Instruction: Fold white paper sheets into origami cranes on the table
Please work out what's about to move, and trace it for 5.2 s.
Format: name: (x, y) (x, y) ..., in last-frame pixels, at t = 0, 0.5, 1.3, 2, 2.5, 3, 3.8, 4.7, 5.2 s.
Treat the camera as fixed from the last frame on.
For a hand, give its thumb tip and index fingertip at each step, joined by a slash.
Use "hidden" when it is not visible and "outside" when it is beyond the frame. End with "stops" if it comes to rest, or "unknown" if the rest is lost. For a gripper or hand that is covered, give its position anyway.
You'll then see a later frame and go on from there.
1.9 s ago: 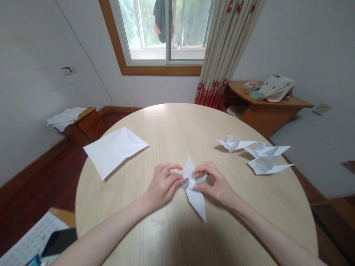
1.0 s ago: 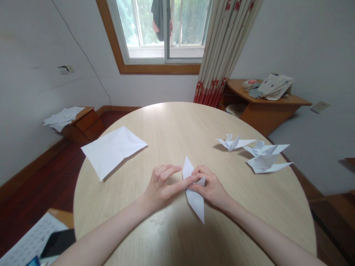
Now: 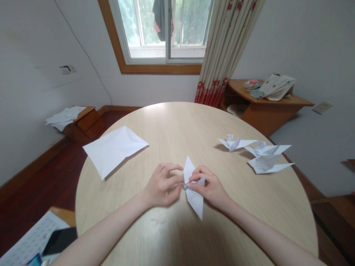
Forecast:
white origami crane: (192, 187) (192, 186) (191, 187) (191, 190) (193, 175) (192, 172) (191, 167) (221, 157) (231, 160)
left hand: (179, 184)/(184, 182) (185, 181)/(185, 178) (183, 179)/(184, 183) (186, 184)/(183, 186) (179, 173)/(174, 174) (183, 174)/(180, 181) (179, 166)/(176, 175) (213, 151)/(204, 165) (222, 158)/(216, 165)
right hand: (186, 183)/(188, 184) (187, 183)/(189, 186) (186, 184)/(187, 187) (201, 169)/(195, 173) (200, 165)/(200, 171) (204, 162)/(205, 170) (206, 160)/(204, 165) (237, 150)/(240, 143) (254, 153)/(248, 150)

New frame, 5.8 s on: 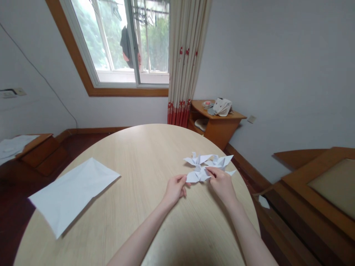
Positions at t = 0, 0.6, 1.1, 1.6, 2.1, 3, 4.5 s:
white square paper sheet: (75, 191) (75, 191) (75, 191) (75, 191) (77, 191) (130, 203) (148, 200)
left hand: (189, 176)/(192, 178) (188, 172)/(190, 176) (179, 168)/(181, 172) (124, 185)/(125, 178) (92, 195)/(92, 182) (150, 218)/(148, 203) (133, 200)/(128, 210)
right hand: (209, 172)/(203, 170) (210, 167)/(206, 166) (218, 168)/(211, 164) (175, 205)/(161, 201) (156, 199)/(144, 197) (164, 207)/(151, 201) (167, 190)/(169, 196)

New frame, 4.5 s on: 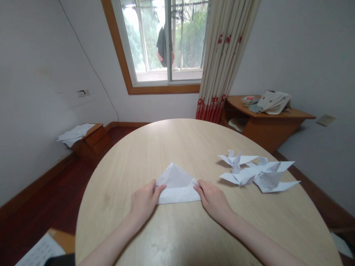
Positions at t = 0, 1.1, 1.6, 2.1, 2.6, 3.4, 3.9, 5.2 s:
white square paper sheet: (177, 188) (180, 188) (180, 189) (179, 188) (177, 185) (166, 182) (166, 181) (181, 179)
left hand: (162, 185)/(156, 193) (172, 195)/(170, 182) (177, 201)/(175, 197) (169, 198)/(170, 195) (161, 195)/(165, 192) (150, 191)/(152, 187) (150, 191)/(152, 187) (166, 190)/(166, 189)
right hand: (197, 185)/(197, 191) (190, 196)/(188, 201) (184, 201)/(188, 203) (189, 200)/(191, 203) (194, 199)/(194, 199) (206, 200)/(197, 193) (212, 201)/(201, 193) (184, 209)/(177, 192)

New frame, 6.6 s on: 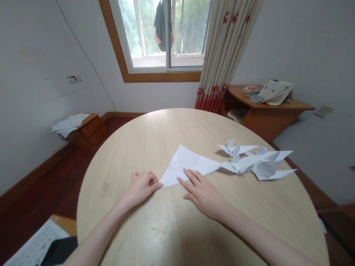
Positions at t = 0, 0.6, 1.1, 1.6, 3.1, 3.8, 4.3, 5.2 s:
white square paper sheet: (184, 166) (184, 166) (184, 165) (185, 166) (184, 166) (180, 165) (179, 160) (179, 178)
left hand: (162, 183)/(155, 189) (171, 182)/(167, 182) (166, 184)/(166, 182) (157, 188)/(160, 186) (168, 181)/(175, 175) (160, 176)/(166, 174) (162, 159)/(165, 160) (169, 166)/(173, 165)
right hand: (184, 194)/(177, 179) (183, 194)/(175, 179) (183, 193)/(176, 179) (183, 193)/(176, 180) (183, 193)/(177, 178) (192, 188)/(184, 174) (189, 188)/(184, 174) (184, 221)/(172, 212)

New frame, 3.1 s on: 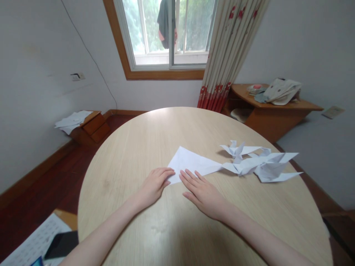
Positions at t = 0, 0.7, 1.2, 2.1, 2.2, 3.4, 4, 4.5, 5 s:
white square paper sheet: (185, 166) (181, 165) (180, 159) (180, 178) (180, 179) (179, 177) (179, 175) (177, 171) (177, 171)
left hand: (169, 180)/(176, 175) (160, 175)/(167, 173) (163, 158)/(166, 159) (170, 165)/(174, 164) (170, 166)/(175, 165) (185, 194)/(179, 167) (178, 177)/(178, 164) (172, 177)/(191, 167) (179, 179)/(183, 165)
right hand: (184, 193)/(178, 177) (192, 188)/(185, 173) (189, 188)/(185, 174) (184, 221)/(172, 212) (190, 195)/(179, 187) (201, 174)/(200, 158) (203, 173)/(200, 157) (191, 185)/(180, 178) (192, 186)/(179, 178)

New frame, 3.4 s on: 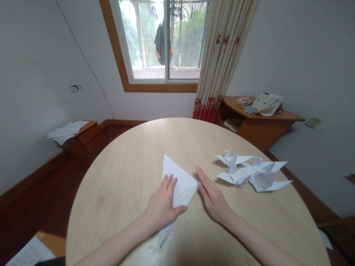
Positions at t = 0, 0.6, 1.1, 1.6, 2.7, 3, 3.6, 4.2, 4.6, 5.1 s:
white square paper sheet: (176, 189) (177, 187) (175, 183) (174, 182) (167, 184) (168, 185) (171, 177) (171, 180) (174, 176) (175, 179)
left hand: (183, 207)/(176, 179) (176, 189)/(175, 175) (169, 189)/(189, 178) (176, 191)/(180, 176) (162, 199)/(170, 182) (160, 234)/(170, 184) (161, 196)/(172, 187) (161, 198)/(170, 191) (161, 175)/(156, 183) (162, 173)/(156, 178)
right hand: (199, 185)/(197, 168) (200, 184)/(197, 167) (189, 197)/(178, 189) (190, 198)/(176, 190) (192, 198)/(181, 189) (188, 204)/(181, 187) (194, 194)/(181, 188) (196, 196)/(181, 191) (192, 188)/(191, 190) (194, 186)/(190, 177)

